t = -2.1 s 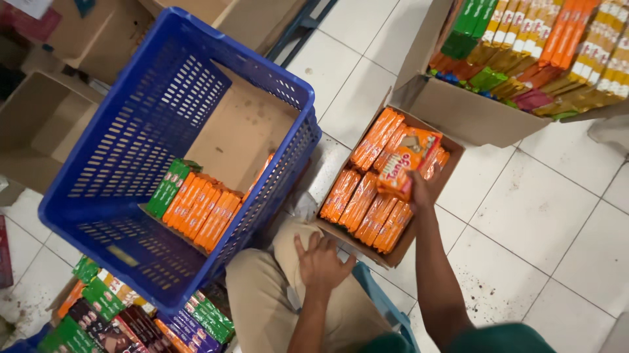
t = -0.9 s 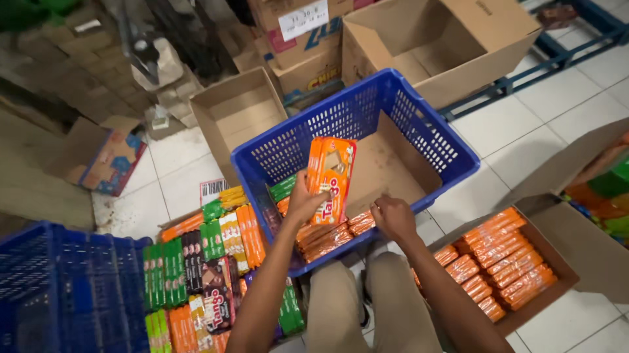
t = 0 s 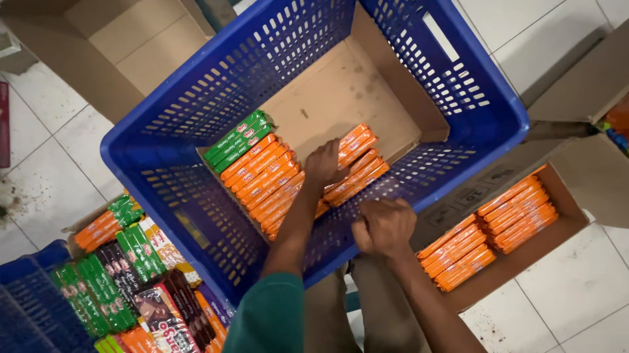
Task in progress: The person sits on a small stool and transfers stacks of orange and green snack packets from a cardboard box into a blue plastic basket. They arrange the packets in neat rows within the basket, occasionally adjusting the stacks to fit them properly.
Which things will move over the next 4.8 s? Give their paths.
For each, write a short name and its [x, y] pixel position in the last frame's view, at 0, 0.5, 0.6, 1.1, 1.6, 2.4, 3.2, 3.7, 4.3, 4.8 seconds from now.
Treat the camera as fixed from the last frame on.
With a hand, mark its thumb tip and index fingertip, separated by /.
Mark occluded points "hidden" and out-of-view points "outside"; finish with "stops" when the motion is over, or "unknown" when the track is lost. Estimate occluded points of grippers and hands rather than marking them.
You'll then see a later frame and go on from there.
stack of orange wafer packets: [352, 147] [349, 153] [350, 153] [341, 156] stops
stack of orange wafer packets: [509, 199] [509, 199] [509, 199] [509, 199] [509, 199] [523, 184] [548, 248] outside [293, 188] [325, 125]
left hand: [349, 171]/[337, 139] [349, 177]/[353, 153] [350, 178]/[356, 156] [344, 185]/[342, 165] [421, 311]/[428, 293] [448, 298]/[435, 271] [447, 296]/[435, 272] [461, 341]/[452, 300] [278, 172]/[291, 174] [312, 123]/[313, 112]
right hand: [360, 215]/[368, 227] [356, 217]/[365, 224] [356, 218]/[364, 225] [354, 211]/[362, 213] [447, 234]/[452, 235] [468, 191]/[482, 176] [528, 255]/[558, 239] outside/[510, 323] [360, 217]/[358, 200] [350, 218]/[357, 204]

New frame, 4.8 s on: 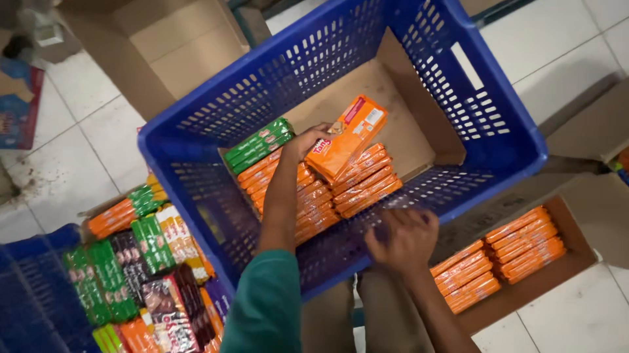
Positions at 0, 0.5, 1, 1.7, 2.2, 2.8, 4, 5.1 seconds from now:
small cardboard box of orange packets: [501, 260] [501, 260] [501, 260] [501, 260] [501, 260] [491, 252] [487, 235] [504, 244]
left hand: [332, 135]/[333, 125] [341, 143]/[345, 133] [346, 161]/[336, 133] [356, 180]/[353, 171] [410, 335]/[418, 317] [416, 302]/[427, 274] [401, 238]/[407, 223] [412, 247]/[421, 226]
right hand: [368, 228]/[376, 216] [366, 222]/[375, 210] [365, 220]/[375, 211] [361, 217]/[370, 211] [411, 263]/[429, 242] [445, 304]/[464, 288] [457, 311]/[471, 301] [460, 286]/[489, 271]

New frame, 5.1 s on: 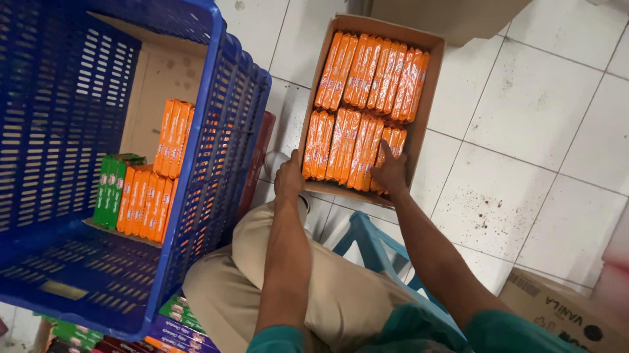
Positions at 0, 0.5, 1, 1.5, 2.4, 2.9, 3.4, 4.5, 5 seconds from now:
stack of orange wafer packets: [391, 157] [392, 155] [394, 165] [335, 214] [29, 139] [132, 117] [144, 127] [131, 133] [131, 133]
left hand: [297, 176]/[295, 153] [301, 170]/[298, 151] [322, 160]/[311, 140] [329, 197]/[328, 181] [74, 156]/[33, 139] [156, 131]/[123, 107] [162, 139]/[142, 120] [237, 247]/[230, 236] [326, 244]/[311, 226]
right hand: [370, 171]/[384, 141] [370, 171]/[389, 134] [387, 163]/[408, 138] [359, 242]/[359, 196] [153, 187]/[177, 179] [152, 194]/[167, 186] [150, 193]/[164, 184] [245, 211]/[244, 196] [355, 203]/[362, 194]

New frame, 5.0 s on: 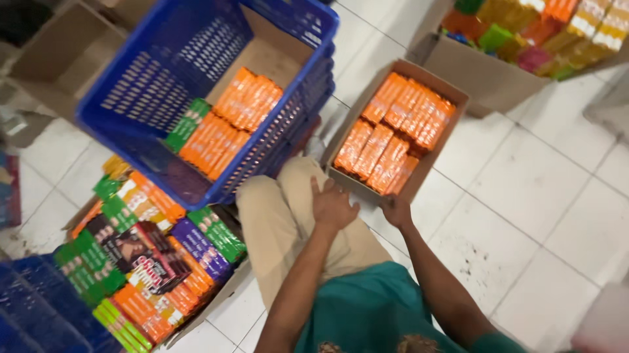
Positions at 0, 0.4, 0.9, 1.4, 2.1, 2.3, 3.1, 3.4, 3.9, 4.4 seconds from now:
stack of orange wafer packets: [388, 164] [388, 164] [392, 160] [399, 160] [321, 143] [253, 116] [212, 58] [220, 68] [222, 75] [211, 77]
left hand: [358, 204]/[347, 192] [368, 200]/[355, 189] [369, 197]/[354, 185] [371, 193]/[355, 182] [335, 162]/[285, 114] [258, 127]/[216, 86] [222, 76]/[207, 40] [227, 79]/[221, 51] [229, 91]/[223, 77] [246, 116]/[243, 122]
right hand: [378, 201]/[384, 198] [381, 176]/[388, 164] [375, 166]/[394, 159] [395, 162]/[419, 151] [313, 189]/[353, 135] [290, 161]/[301, 117] [234, 128]/[240, 120] [233, 127]/[240, 118] [231, 124]/[237, 116] [243, 131]/[247, 126]

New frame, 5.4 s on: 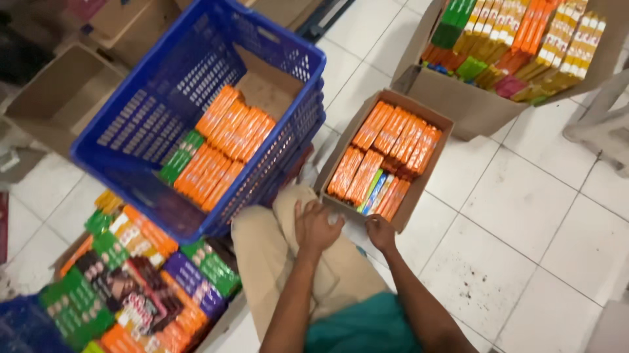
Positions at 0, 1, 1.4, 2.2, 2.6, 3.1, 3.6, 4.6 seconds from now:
stack of orange wafer packets: [365, 177] [368, 174] [372, 177] [315, 222] [214, 164] [220, 97] [275, 89] [279, 94]
left hand: [343, 216]/[332, 211] [354, 210]/[333, 198] [351, 209]/[333, 198] [333, 236]/[284, 185] [221, 165]/[179, 151] [233, 92]/[207, 93] [278, 89]/[257, 97] [272, 113]/[272, 102]
right hand: [367, 221]/[366, 218] [351, 183]/[372, 174] [372, 178]/[389, 169] [319, 249]/[352, 190] [297, 177]/[298, 154] [258, 141]/[264, 142] [254, 141]/[259, 138] [255, 138]/[260, 138]

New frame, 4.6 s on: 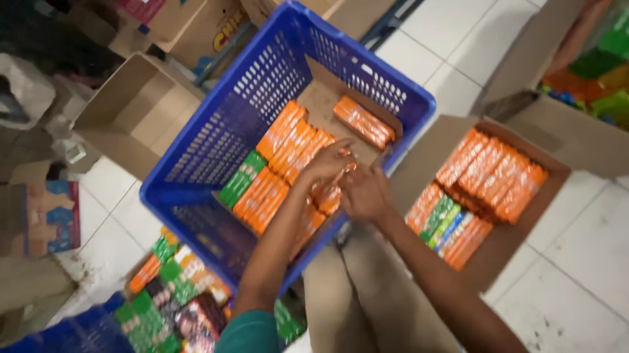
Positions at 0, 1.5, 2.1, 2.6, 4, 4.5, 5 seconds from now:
stack of orange wafer packets: [424, 207] [424, 207] [435, 217] [427, 253] [334, 128] stops
left hand: [357, 157]/[356, 140] [434, 275]/[414, 271] [430, 274]/[412, 268] [386, 260]/[390, 238] [344, 119]/[313, 109] [351, 120]/[319, 107] [342, 123]/[311, 114]
right hand: [340, 192]/[343, 187] [408, 217]/[415, 204] [430, 224]/[451, 210] [447, 287]/[453, 244] [331, 206]/[341, 203] stops

